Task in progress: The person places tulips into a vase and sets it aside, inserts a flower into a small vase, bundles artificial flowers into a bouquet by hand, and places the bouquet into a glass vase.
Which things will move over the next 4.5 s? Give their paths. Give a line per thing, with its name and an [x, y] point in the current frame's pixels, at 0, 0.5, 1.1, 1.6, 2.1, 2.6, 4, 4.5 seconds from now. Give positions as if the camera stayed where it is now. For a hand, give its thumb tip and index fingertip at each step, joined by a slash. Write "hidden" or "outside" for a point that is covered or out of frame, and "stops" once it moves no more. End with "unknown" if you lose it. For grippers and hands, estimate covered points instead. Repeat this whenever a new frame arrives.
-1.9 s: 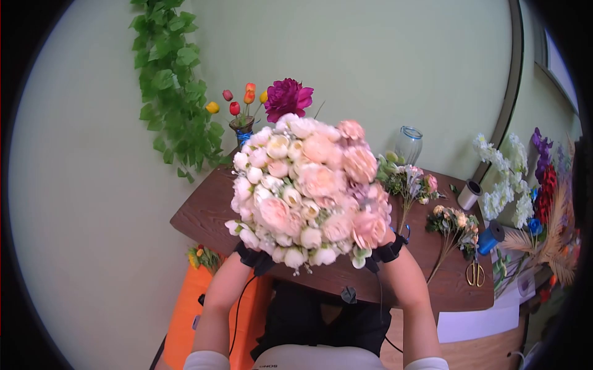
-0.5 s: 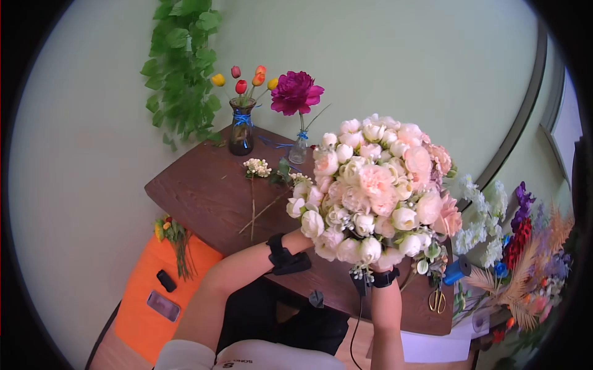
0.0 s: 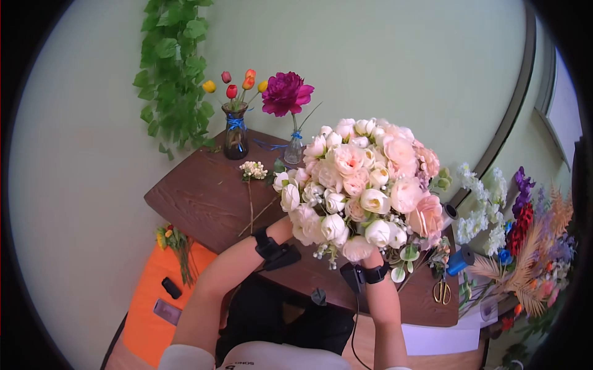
pink and white flower bouquet: hidden hidden [401, 191] [401, 199] [399, 211] [394, 212] [394, 217] [404, 206]
white berry sprig: [252, 173] [252, 173] [253, 173] [255, 136] [345, 173] [341, 189] [350, 182] [377, 157]

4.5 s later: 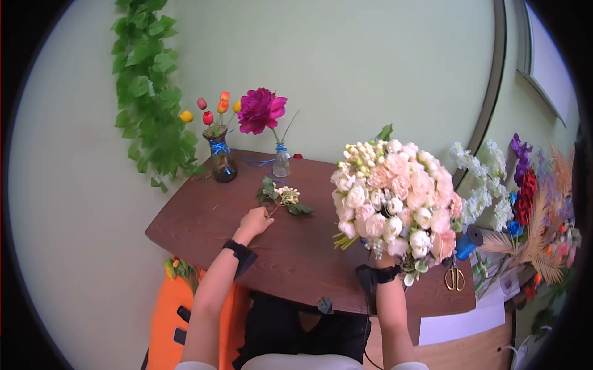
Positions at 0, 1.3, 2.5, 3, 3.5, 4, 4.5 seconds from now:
pink and white flower bouquet: [396, 202] [413, 182] [395, 199] [380, 211] [374, 210] [363, 209] [374, 203]
white berry sprig: [359, 157] [395, 138] [378, 131] [357, 139] [340, 144] [317, 150] [339, 138]
white berry sprig with leaves: [284, 197] [293, 201] [342, 223] [313, 231] [309, 237] [303, 236] [327, 235]
left hand: [272, 221]/[265, 216] [319, 219]/[321, 221] [332, 235]/[340, 223] [327, 250]/[334, 229] [314, 250]/[322, 233] [306, 246]/[315, 233] [332, 240]/[328, 222]
right hand: [364, 218]/[364, 212] [374, 189]/[375, 194] [344, 199]/[348, 195] [365, 282]/[368, 274] [334, 229]/[339, 219] [323, 217]/[327, 207] [363, 300]/[366, 288]

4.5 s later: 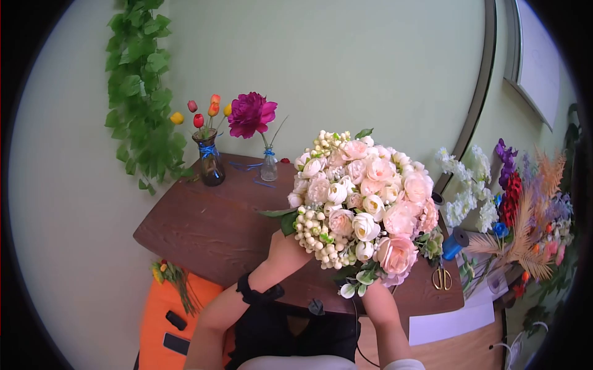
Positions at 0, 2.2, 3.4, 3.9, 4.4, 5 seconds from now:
pink and white flower bouquet: [363, 205] [271, 208] [241, 182] [245, 195] [243, 196] [234, 176]
white berry sprig: [329, 143] [207, 261] [188, 228] [236, 258] [238, 257] [189, 216]
white berry sprig with leaves: [318, 237] [315, 268] [281, 223] hidden hidden [272, 202]
peach rose bunch: [431, 244] [431, 244] [431, 244] [413, 235] [413, 235] [421, 214]
left hand: [323, 241]/[319, 224] [231, 295]/[231, 290] [252, 217]/[253, 218] [218, 276]/[223, 274] [232, 235]/[237, 234] [247, 210]/[253, 211]
right hand: [354, 300]/[356, 288] [295, 239]/[297, 223] [393, 229]/[402, 224] [404, 250]/[414, 245] [408, 254]/[422, 245] [418, 238]/[426, 232]

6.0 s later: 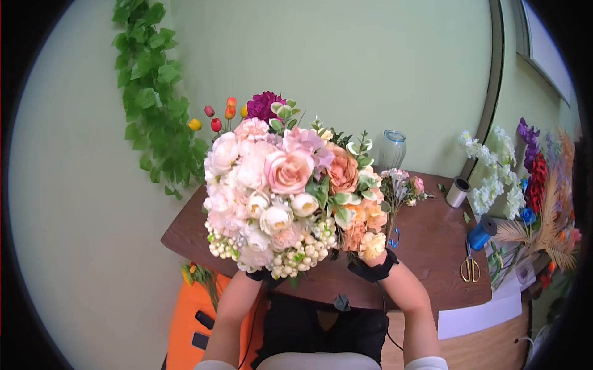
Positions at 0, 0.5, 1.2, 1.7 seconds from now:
pink and white flower bouquet: [271, 196] [285, 196] [296, 206] [301, 191]
white berry sprig: [222, 245] [237, 249] [255, 265] [259, 246]
white berry sprig with leaves: [304, 252] [315, 255] [326, 272] [335, 249]
peach rose bunch: [354, 199] [359, 198] [366, 207] [367, 188]
left hand: [266, 247]/[274, 247] [278, 215]/[287, 216] [277, 208]/[286, 208] [279, 200]/[288, 201]
right hand: [374, 207]/[377, 193] [366, 203]/[368, 188] [354, 195]/[355, 180] [348, 198]/[348, 183]

